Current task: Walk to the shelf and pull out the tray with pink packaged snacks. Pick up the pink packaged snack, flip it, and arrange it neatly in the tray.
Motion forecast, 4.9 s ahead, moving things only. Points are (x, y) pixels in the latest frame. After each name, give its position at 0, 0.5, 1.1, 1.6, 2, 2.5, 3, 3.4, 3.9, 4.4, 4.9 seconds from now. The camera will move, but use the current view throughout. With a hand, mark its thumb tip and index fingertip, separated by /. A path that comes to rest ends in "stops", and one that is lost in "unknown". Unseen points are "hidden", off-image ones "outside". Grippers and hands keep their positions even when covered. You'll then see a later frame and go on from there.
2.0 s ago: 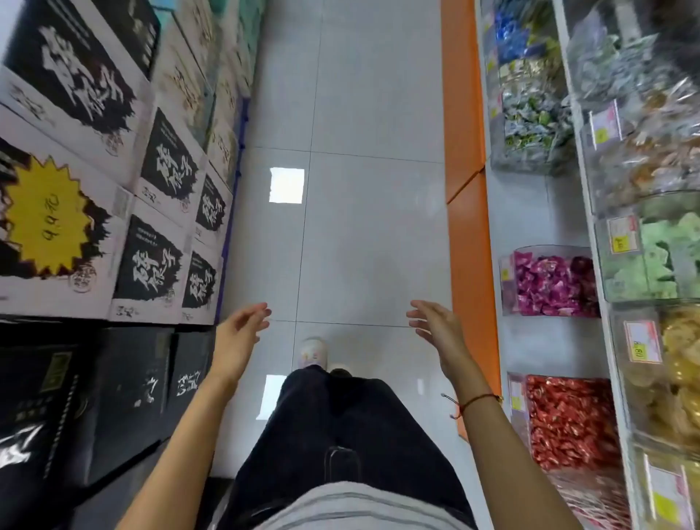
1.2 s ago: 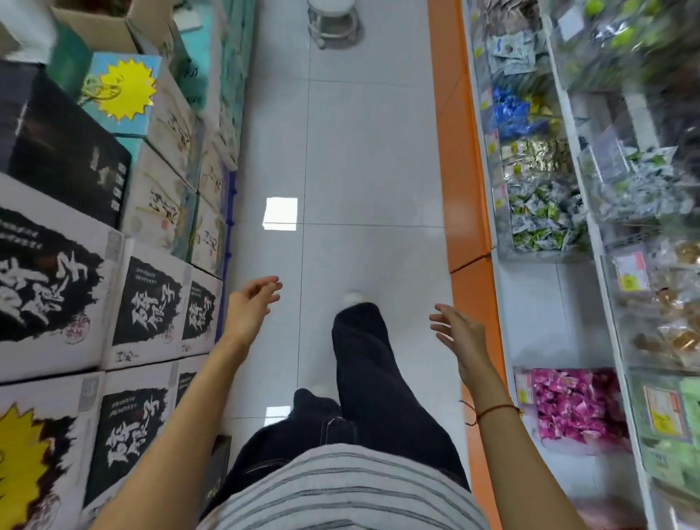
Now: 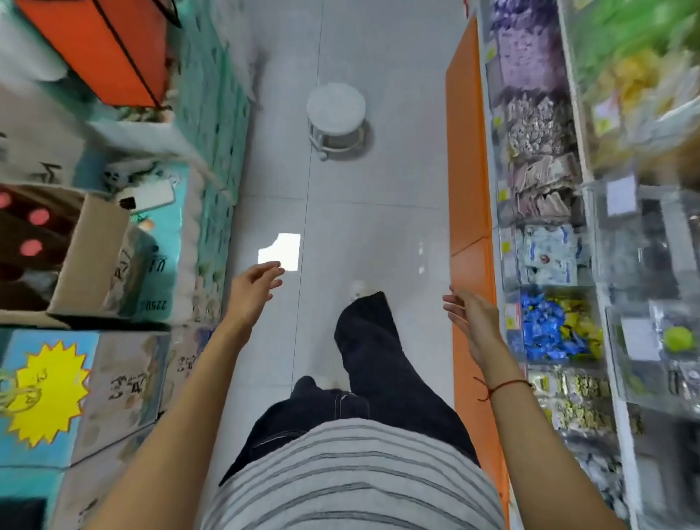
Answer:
clear tray of pink snacks: (532, 60) (532, 60) (532, 60) (532, 60) (532, 60) (524, 59) (520, 59) (520, 61) (513, 48) (502, 52) (502, 53)
left hand: (278, 267)/(281, 262) (298, 113)/(300, 112) outside outside outside (505, 33)/(515, 31) (505, 31)/(510, 32) (512, 27)/(513, 32) (513, 12)/(511, 17) (499, 21)/(516, 8) (495, 20)/(513, 13)
right hand: (453, 290)/(448, 288) (446, 109)/(441, 113) (485, 13)/(483, 15) outside (529, 39)/(527, 41) (511, 90)/(538, 78) (515, 87)/(532, 86) (521, 89)/(535, 88) (521, 71)/(522, 72) (510, 77)/(528, 69) (506, 84)/(520, 81)

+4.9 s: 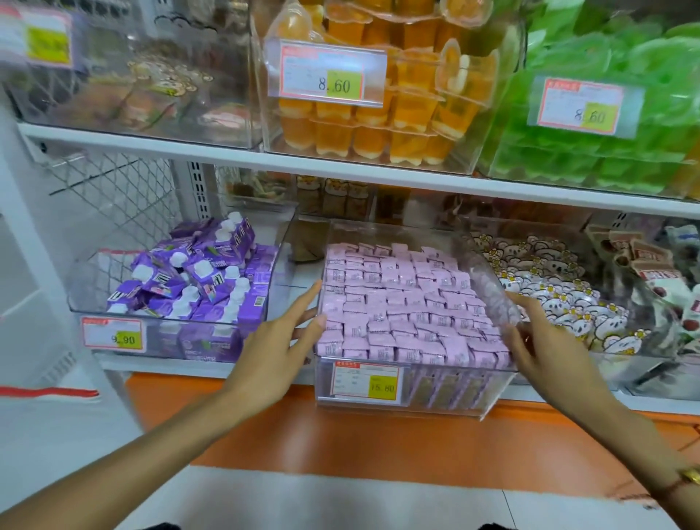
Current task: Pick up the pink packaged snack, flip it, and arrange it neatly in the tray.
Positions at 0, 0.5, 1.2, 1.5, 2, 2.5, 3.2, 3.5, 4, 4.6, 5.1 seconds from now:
pink snack packet: hidden (332, 346) (335, 329) (344, 283) (359, 272) (354, 291) (322, 301) (333, 334) (341, 365) (338, 359) (338, 359)
left hand: (327, 319)/(326, 274) (323, 330)/(324, 286) (332, 326)/(326, 296) (346, 299)/(342, 275) (375, 295)/(354, 261) (344, 284)/(357, 275) (304, 286)/(304, 242) (320, 306)/(333, 281) (340, 345)/(336, 338) (373, 346)/(371, 331) (364, 325)/(357, 326)
right hand: (501, 329)/(501, 300) (324, 340)/(319, 323) (336, 301)/(333, 305) (381, 244)/(375, 246) (364, 265)/(371, 242) (353, 290)/(363, 237) (335, 361)/(319, 335) (370, 364)/(350, 343) (369, 364)/(350, 343) (383, 346)/(377, 340) (381, 339)/(368, 319)

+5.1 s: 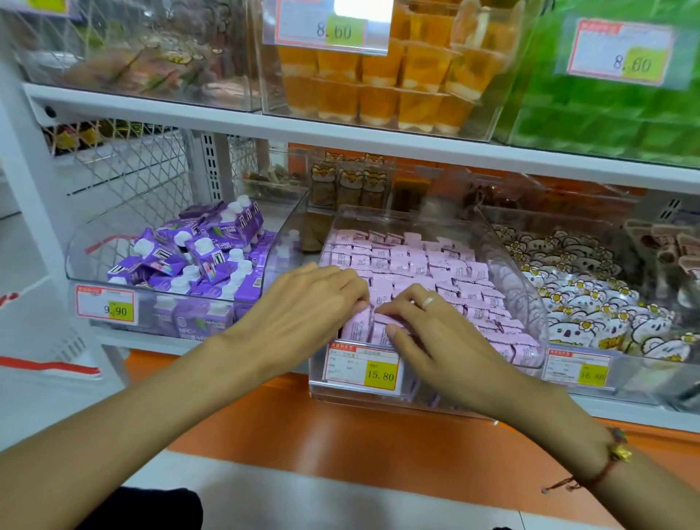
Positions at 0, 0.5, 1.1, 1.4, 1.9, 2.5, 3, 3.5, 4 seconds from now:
pink snack packet: (359, 326) (359, 322) (353, 322) (382, 275) (393, 261) (346, 266) (344, 284) (348, 313) (354, 335)
left hand: (364, 305)/(356, 306) (369, 304)/(370, 297) (343, 337)/(335, 311) (328, 318)/(330, 307) (320, 287)/(329, 236) (338, 263)/(340, 255) (335, 274)/(334, 246) (358, 311)/(363, 283) (365, 318)/(356, 324)
right hand: (383, 321)/(370, 301) (348, 324)/(351, 290) (346, 314)/(347, 297) (405, 237)/(404, 230) (436, 245)/(418, 257) (363, 272)/(355, 245) (364, 328)/(375, 297) (370, 332)/(375, 318) (405, 323)/(398, 309)

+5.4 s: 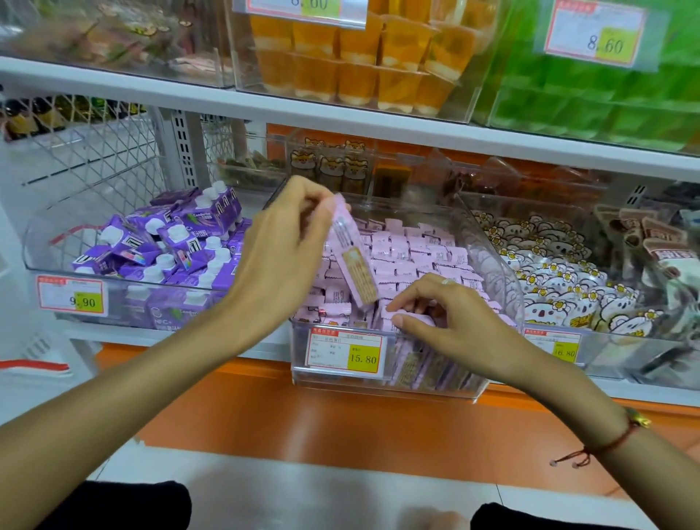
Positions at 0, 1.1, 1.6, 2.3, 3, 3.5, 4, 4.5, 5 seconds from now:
pink snack packet: (352, 254) (397, 264) (401, 267) (364, 312) (358, 315) (358, 315) hidden hidden hidden
pink snack packet: (392, 323) (392, 323) (392, 323) (392, 323) (390, 321) (390, 311) (453, 275) (402, 277) (449, 258)
left hand: (334, 195)/(338, 203) (375, 263)/(377, 275) (345, 308)/(354, 298) (341, 309)/(355, 285) (371, 318)/(369, 309) (368, 312)/(371, 300) (410, 306)/(405, 238) (379, 252)/(394, 257) (386, 309)/(395, 289)
right hand: (392, 319)/(385, 314) (397, 262)/(401, 224) (412, 262)/(438, 239) (370, 312)/(355, 281) (385, 326)/(384, 311) (387, 296)/(389, 298) (504, 235)/(488, 250) (407, 304)/(413, 233) (442, 269)/(436, 250)

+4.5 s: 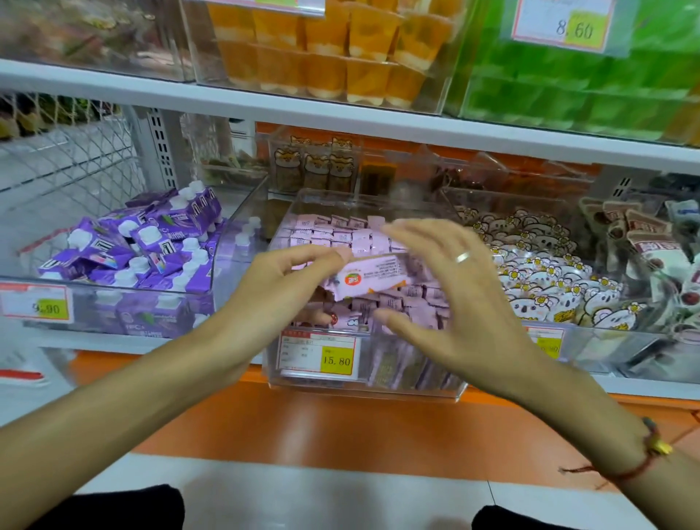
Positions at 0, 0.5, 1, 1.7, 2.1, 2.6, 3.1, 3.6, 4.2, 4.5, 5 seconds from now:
pink snack packet: (370, 275) (420, 255) (372, 303) (367, 329) (365, 326) (365, 326) hidden hidden hidden hidden hidden
pink snack packet: (387, 355) (387, 355) (387, 355) (387, 355) (389, 350) (392, 332) (385, 351) (387, 350) (390, 340) (399, 313) (412, 269)
left hand: (348, 250)/(363, 255) (359, 309)/(368, 288) (339, 307)/(344, 305) (362, 320)/(368, 312) (372, 316)/(376, 299) (366, 312)/(375, 308) (402, 320)/(401, 287) (392, 310)/(388, 311) (381, 319)/(379, 313) (383, 305)/(385, 298) (402, 306)/(417, 254)
right hand: (378, 304)/(383, 230) (413, 267)/(411, 247) (362, 319)/(364, 268) (393, 310)/(388, 300) (389, 313)/(395, 318) (402, 286)/(401, 290) (388, 303)/(388, 303) (407, 316)/(412, 316) (384, 315)/(390, 298) (406, 284)/(406, 273) (452, 230)/(423, 258)

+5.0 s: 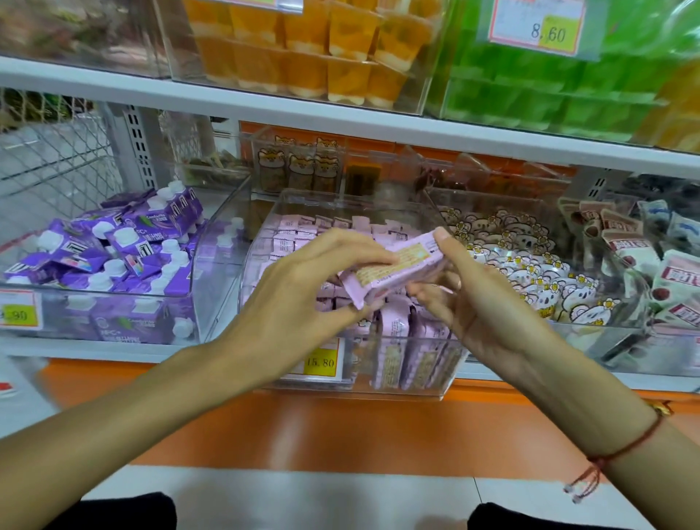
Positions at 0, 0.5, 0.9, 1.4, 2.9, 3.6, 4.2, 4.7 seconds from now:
pink snack packet: (394, 269) (379, 273) (403, 265) (373, 335) (395, 351) stops
pink snack packet: (392, 348) (392, 348) (392, 348) (392, 348) (417, 342) (446, 262) (435, 276) (462, 261)
left hand: (385, 305)/(399, 254) (384, 262)/(384, 275) (362, 318)/(354, 305) (349, 313)/(339, 308) (384, 322)/(375, 312) (422, 298)/(421, 244) (393, 224)/(385, 278) (387, 319)/(383, 308)
right hand: (434, 229)/(406, 258) (375, 292)/(361, 266) (414, 254)/(435, 227) (369, 319)/(355, 287) (405, 301)/(407, 305) (483, 218)/(481, 221) (413, 291)/(411, 241) (446, 267)/(442, 231)

